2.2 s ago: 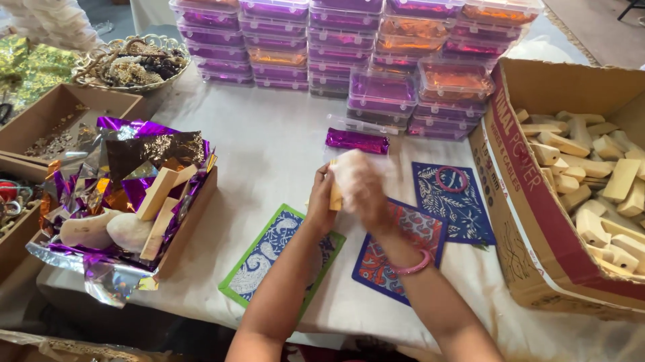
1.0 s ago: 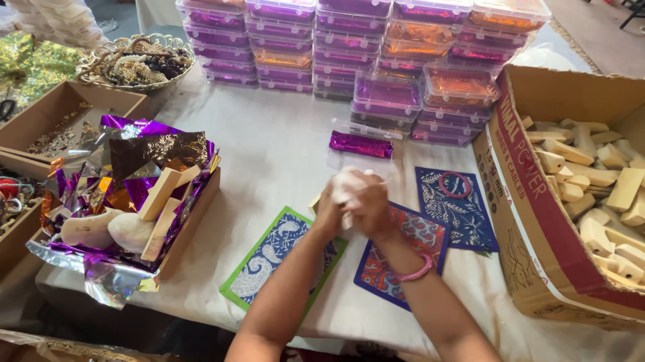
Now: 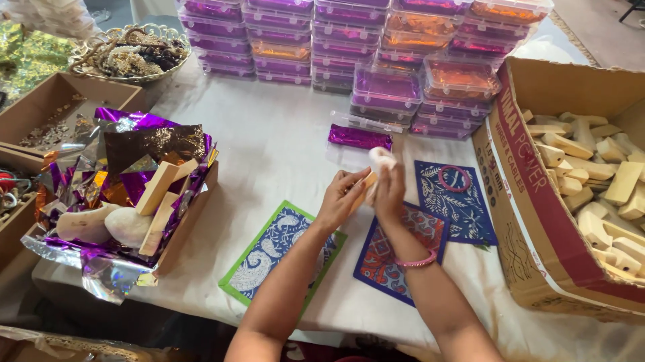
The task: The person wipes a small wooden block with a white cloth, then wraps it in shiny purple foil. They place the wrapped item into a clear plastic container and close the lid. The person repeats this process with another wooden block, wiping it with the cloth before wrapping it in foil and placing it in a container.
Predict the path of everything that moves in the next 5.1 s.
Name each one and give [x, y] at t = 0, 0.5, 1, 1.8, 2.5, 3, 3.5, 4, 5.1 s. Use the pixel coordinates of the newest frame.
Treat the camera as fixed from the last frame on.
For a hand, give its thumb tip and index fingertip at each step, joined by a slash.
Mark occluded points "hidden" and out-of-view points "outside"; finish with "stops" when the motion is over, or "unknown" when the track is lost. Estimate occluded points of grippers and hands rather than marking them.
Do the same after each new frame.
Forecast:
white cloth: [381, 161] [383, 166] [358, 181] [367, 191] [337, 185] [358, 186] [366, 190] [351, 177] [391, 174]
small pale wooden blocks: [364, 188] [360, 173] [352, 190] [342, 179] [346, 186] [348, 190] [339, 173] hidden [369, 199]
left hand: [358, 180]/[364, 170] [354, 176]/[350, 153] [353, 202]/[349, 175] [346, 180]/[331, 167] [342, 176]/[351, 166] [345, 175]/[342, 156] [336, 172]/[314, 150] [345, 199]/[336, 157] [374, 207]/[371, 186]
right hand: [381, 168]/[382, 158] [384, 173]/[385, 155] [362, 181]/[364, 169] [372, 178]/[368, 181] [344, 195]/[343, 177] [358, 184]/[359, 168] [363, 194]/[363, 173] [346, 195]/[344, 180] [400, 171]/[398, 164]

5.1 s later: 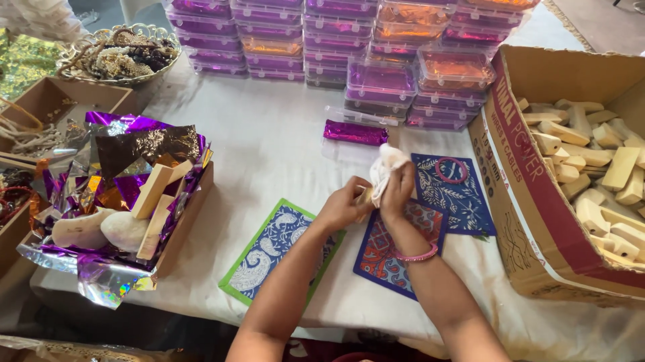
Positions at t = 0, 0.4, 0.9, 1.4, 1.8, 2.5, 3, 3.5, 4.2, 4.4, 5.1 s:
white cloth: [386, 169] [365, 162] [371, 166] [363, 165] [343, 187] [343, 197] [384, 170] [368, 196] [368, 189] [352, 204] [371, 193]
small pale wooden blocks: [364, 195] [351, 194] [355, 196] [349, 198] [347, 189] [344, 173] [368, 182] [356, 189] [342, 176] [330, 169] [361, 181]
left hand: [370, 203]/[366, 182] [347, 179]/[359, 168] [352, 177]/[365, 172] [345, 175]/[360, 171] [344, 178]/[355, 169] [342, 175]/[341, 162] [368, 195]/[369, 161] [357, 203]/[349, 170] [348, 185]/[330, 164] [340, 178]/[323, 154] [362, 187]/[364, 164]
right hand: [394, 166]/[392, 159] [357, 175]/[361, 156] [357, 180]/[360, 161] [344, 187]/[344, 168] [333, 200]/[336, 179] [333, 202]/[341, 185] [383, 167]/[386, 157] [373, 179]/[366, 168] [367, 175]/[367, 161] [348, 190]/[346, 177] [373, 171]/[379, 157]

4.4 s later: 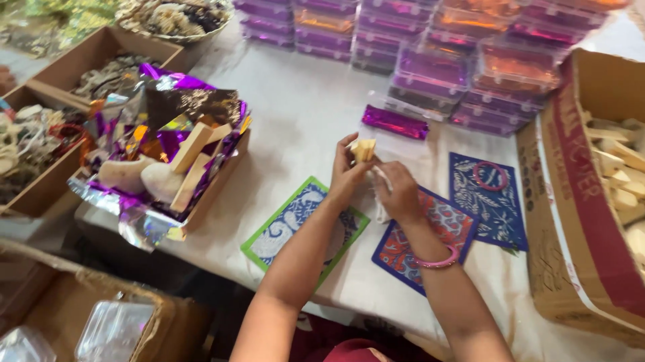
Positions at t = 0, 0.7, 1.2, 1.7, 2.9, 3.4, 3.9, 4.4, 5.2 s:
white cloth: [382, 191] [403, 183] [358, 160] [362, 154] [414, 140] [463, 162] [455, 173] stops
small pale wooden blocks: [364, 153] [394, 170] [360, 157] hidden [390, 167] [390, 166] [370, 173] stops
left hand: [373, 164]/[359, 137] [394, 176]/[399, 152] [358, 153]/[371, 147] [366, 155]/[378, 149] [384, 167]/[392, 157] [384, 182]/[380, 146] [360, 176]/[360, 146] [170, 121]/[150, 94] [190, 115]/[170, 91]
right hand: [380, 176]/[380, 163] [409, 160]/[417, 148] [354, 185]/[361, 159] [356, 183]/[355, 159] [393, 166]/[406, 142] [429, 155]/[455, 140] [373, 173]/[373, 163] stops

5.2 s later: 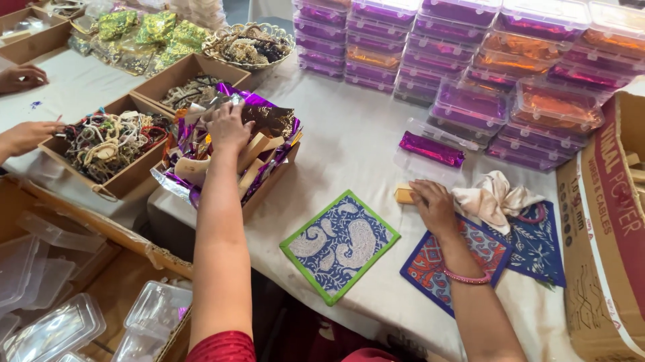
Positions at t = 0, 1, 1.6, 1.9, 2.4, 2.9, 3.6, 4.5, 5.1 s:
small pale wooden blocks: [408, 195] [409, 195] [409, 196] [410, 196] [413, 198] [433, 184] [406, 192] [395, 207] [400, 213]
shiny purple and silver foil sheet: [262, 120] [262, 120] [250, 114] [248, 118] [197, 73] [358, 171] [374, 204] [377, 194] [383, 195]
left hand: [254, 125]/[242, 104] [243, 106]/[247, 107] [234, 97]/[232, 91] [247, 91]/[238, 89] [238, 13]/[232, 20] [409, 204]/[409, 192] [377, 224]/[375, 180] [387, 216]/[392, 198] [403, 236]/[395, 212]
right hand: [411, 193]/[411, 182] [411, 192]/[411, 182] [411, 194]/[412, 184] [412, 194]/[412, 184] [409, 201]/[413, 184] [421, 192]/[435, 174] [399, 205]/[411, 186] [393, 242]/[397, 229] [405, 223]/[410, 219]

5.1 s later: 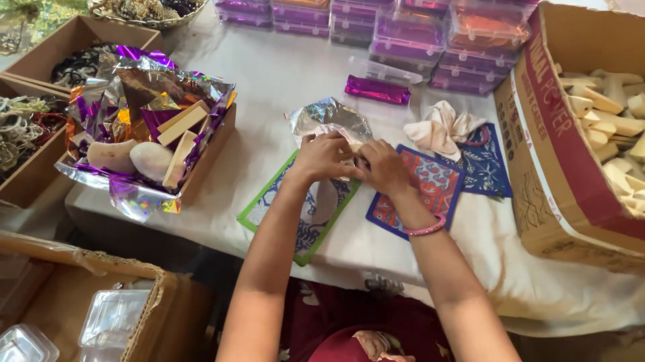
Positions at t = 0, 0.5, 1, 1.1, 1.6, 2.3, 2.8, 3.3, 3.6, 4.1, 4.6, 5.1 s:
shiny purple and silver foil sheet: [332, 136] [327, 136] [334, 140] [333, 144] [341, 146] [342, 146] [343, 145] [344, 136] [348, 137] [347, 135] [347, 136] [344, 145]
left hand: [359, 174]/[347, 153] [345, 157]/[343, 150] [326, 137]/[319, 127] [332, 140]/[325, 130] [346, 173]/[342, 147] [346, 167]/[343, 148] [344, 165]/[340, 153] [355, 174]/[346, 152] [343, 160]/[342, 152] [347, 171]/[343, 150] [345, 165]/[348, 148] [331, 145]/[324, 142]
right hand: [358, 162]/[362, 157] [355, 172]/[359, 140] [360, 173]/[359, 155] [359, 174]/[357, 159] [366, 148]/[369, 143] [365, 166]/[361, 145] [358, 170]/[361, 150] [364, 161]/[368, 159] [360, 162]/[368, 150] [363, 163]/[369, 152] [363, 161]/[372, 152] [359, 159]/[363, 155]

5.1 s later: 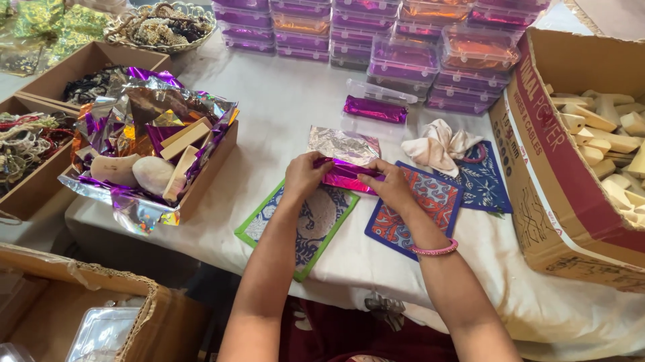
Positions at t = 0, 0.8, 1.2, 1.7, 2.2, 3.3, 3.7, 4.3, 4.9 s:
left hand: [332, 164]/[326, 161] [333, 162]/[332, 152] [328, 149]/[317, 140] [343, 186]/[342, 166] [349, 178]/[344, 163] [348, 165]/[345, 158] [344, 164]/[343, 159] [345, 164]/[343, 158] [344, 165]/[340, 150]
right hand: [359, 177]/[364, 173] [347, 175]/[350, 162] [349, 179]/[352, 159] [350, 179]/[352, 155] [357, 182]/[357, 167] [367, 160]/[368, 158] [373, 158]/[377, 157] [361, 162]/[368, 157] [359, 166]/[371, 134]

